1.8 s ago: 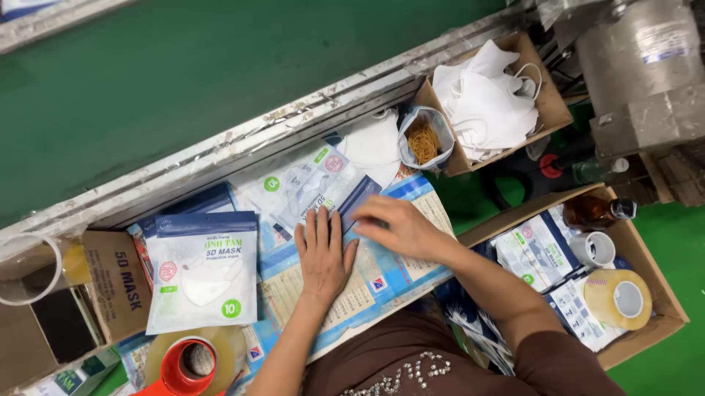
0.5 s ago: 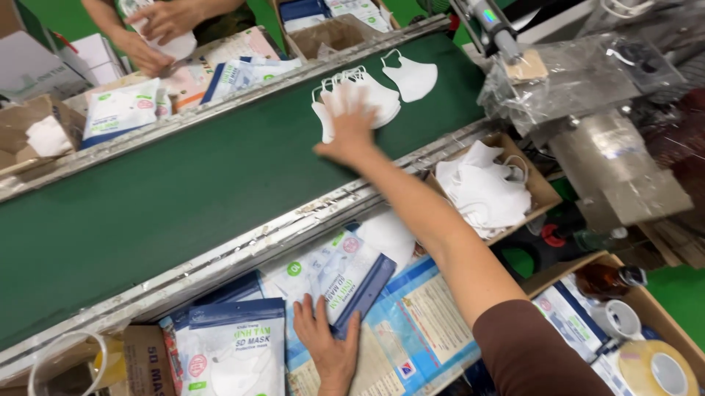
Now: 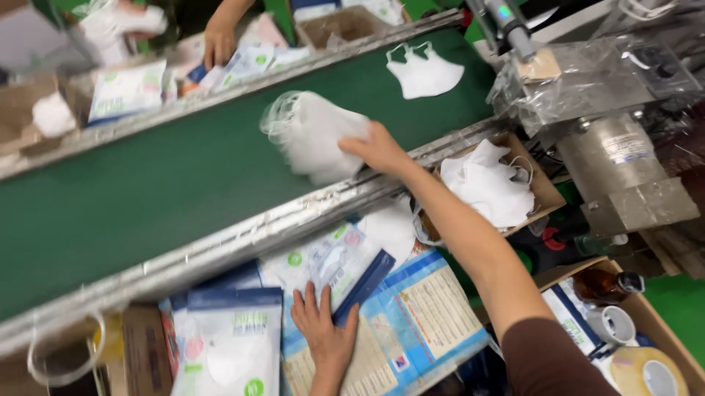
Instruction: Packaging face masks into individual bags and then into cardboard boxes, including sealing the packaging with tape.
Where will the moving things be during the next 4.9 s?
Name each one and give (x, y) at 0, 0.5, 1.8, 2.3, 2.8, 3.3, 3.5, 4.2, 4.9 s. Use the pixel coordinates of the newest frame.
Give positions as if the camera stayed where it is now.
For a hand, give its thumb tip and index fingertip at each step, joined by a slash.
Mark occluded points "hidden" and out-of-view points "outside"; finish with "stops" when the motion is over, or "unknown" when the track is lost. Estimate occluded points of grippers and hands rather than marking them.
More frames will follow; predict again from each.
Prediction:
stack of white masks: (319, 136) (368, 312) (408, 383) (410, 290) (406, 300) (391, 293) (392, 320) (403, 357) hidden
5D mask zip bag: (346, 267) (346, 267) (346, 267) (339, 260) (343, 267) (342, 266) (338, 261) (361, 345) (409, 369)
left hand: (355, 307)/(325, 287) (367, 330)/(356, 312) (390, 380)/(394, 362) (341, 294)/(341, 289) (353, 297)/(353, 295) (362, 308)/(357, 303) (341, 305)/(339, 304) (411, 366)/(400, 349) (406, 372)/(400, 368)
right hand: (344, 145)/(340, 129) (383, 332)/(376, 307) (397, 371)/(378, 332) (394, 312)/(385, 297) (393, 320)/(386, 310) (381, 306)/(370, 294) (386, 327)/(381, 308) (407, 365)/(395, 325) (422, 366)/(419, 349)

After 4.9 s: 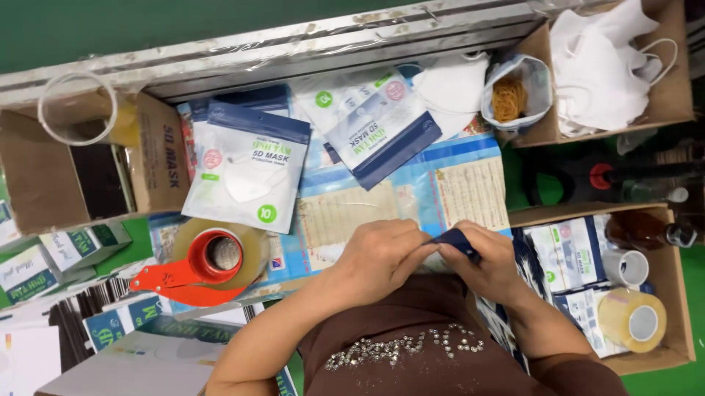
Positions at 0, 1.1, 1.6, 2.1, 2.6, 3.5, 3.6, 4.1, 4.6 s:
5D mask zip bag: (424, 249) (251, 162) (246, 151) (238, 152) stops
left hand: (430, 250)/(424, 244) (229, 155)/(183, 140) (220, 147)/(193, 136) (286, 155)/(267, 137) (380, 192)/(349, 150) (388, 190)/(355, 150) (385, 188)/(353, 151) (376, 183)/(347, 151) (370, 179)/(344, 152)
right hand: (443, 250)/(446, 234) (338, 223)/(328, 204) (268, 187)/(264, 158) (354, 50)/(357, 24) outside outside outside outside (393, 3)/outside

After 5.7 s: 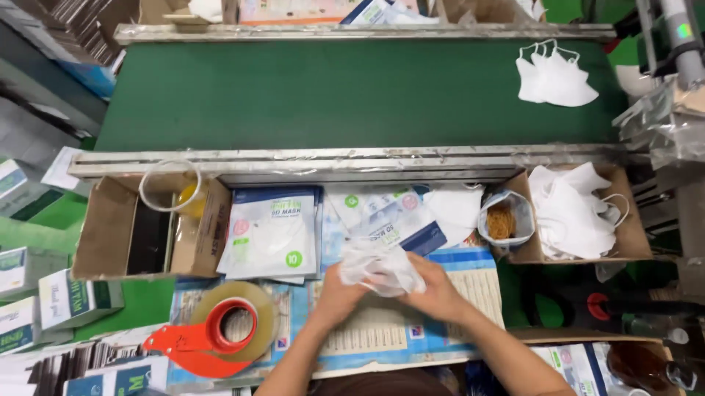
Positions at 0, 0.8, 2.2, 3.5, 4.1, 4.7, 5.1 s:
stack of white masks: (380, 267) (392, 307) (454, 273) hidden hidden hidden hidden
5D mask zip bag: (401, 225) (401, 225) (398, 229) (399, 358) (417, 372) (424, 316) (422, 317)
left hand: (373, 288)/(371, 263) (391, 343)/(386, 311) (402, 253)/(402, 248) (428, 392)/(426, 380) unknown
right hand: (398, 294)/(392, 265) (406, 330)/(406, 300) (437, 283)/(437, 268) outside/(519, 379) outside (483, 340)/(474, 312) (437, 321)/(441, 314)

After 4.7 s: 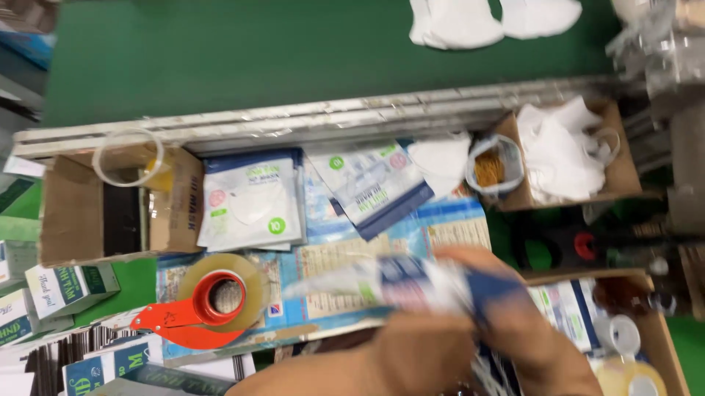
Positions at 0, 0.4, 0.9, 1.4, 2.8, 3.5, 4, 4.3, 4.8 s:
stack of white masks: (454, 23) hidden hidden hidden (400, 46) (430, 288) (406, 304) (446, 250) (449, 233)
5D mask zip bag: (402, 286) (400, 284) (400, 293) (400, 292) (263, 202) stops
right hand: (459, 306)/(449, 278) (415, 290)/(419, 283) (423, 297)/(424, 292) (412, 298)/(414, 291) (417, 80)/(414, 51) (399, 299)/(397, 274) (403, 302)/(400, 270) (418, 280)/(413, 261) (418, 254)/(415, 241)

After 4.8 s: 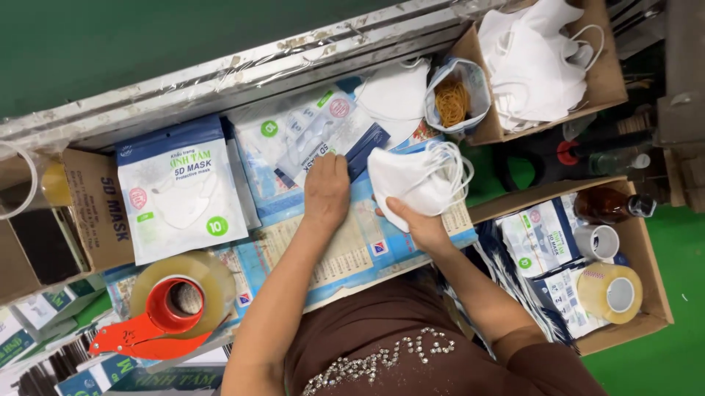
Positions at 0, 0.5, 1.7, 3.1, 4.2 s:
stack of white masks: (416, 184) (390, 204) hidden hidden hidden
stack of white masks: hidden hidden hidden outside (357, 247)
5D mask zip bag: (333, 141) (336, 163) (398, 265) (197, 188) (173, 200)
left hand: (343, 176)/(343, 166) (338, 195)/(334, 195) (385, 270)/(384, 258) (165, 170)/(135, 165) (354, 257)/(352, 231)
right hand: (390, 202)/(385, 186) (368, 219)/(360, 204) (412, 264)/(403, 250) outside (377, 243)/(365, 212)

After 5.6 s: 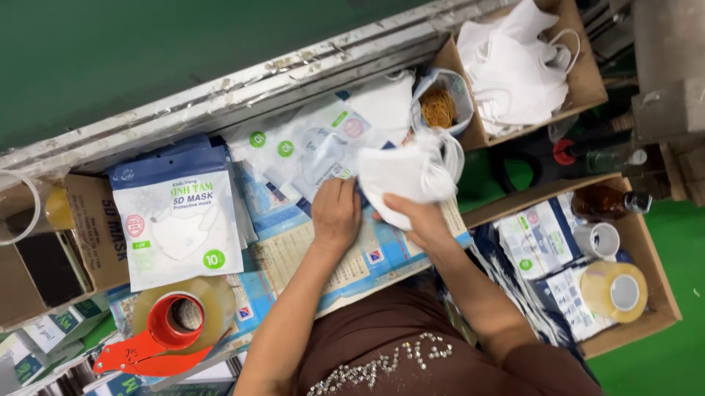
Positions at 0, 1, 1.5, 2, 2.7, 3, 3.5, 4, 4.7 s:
stack of white masks: (405, 178) (391, 254) hidden hidden hidden hidden hidden hidden hidden
stack of white masks: outside outside outside outside outside outside outside outside (357, 260)
5D mask zip bag: (336, 154) (361, 236) (368, 264) (365, 279) (355, 269) (317, 263) (192, 210) (173, 204) (157, 215)
left hand: (353, 192)/(350, 182) (391, 282)/(381, 259) (358, 270)/(352, 254) (377, 273)/(370, 267) (326, 253)/(314, 251) (269, 245)/(248, 239) (182, 214)/(142, 210) (200, 202)/(157, 188) (301, 263)/(309, 228)
right hand: (387, 199)/(385, 179) (387, 265)/(376, 245) (395, 263)/(380, 252) (381, 275)/(380, 269) (397, 283)/(400, 277) (374, 247)/(363, 238) (261, 35)/outside outside (374, 267)/(356, 236)

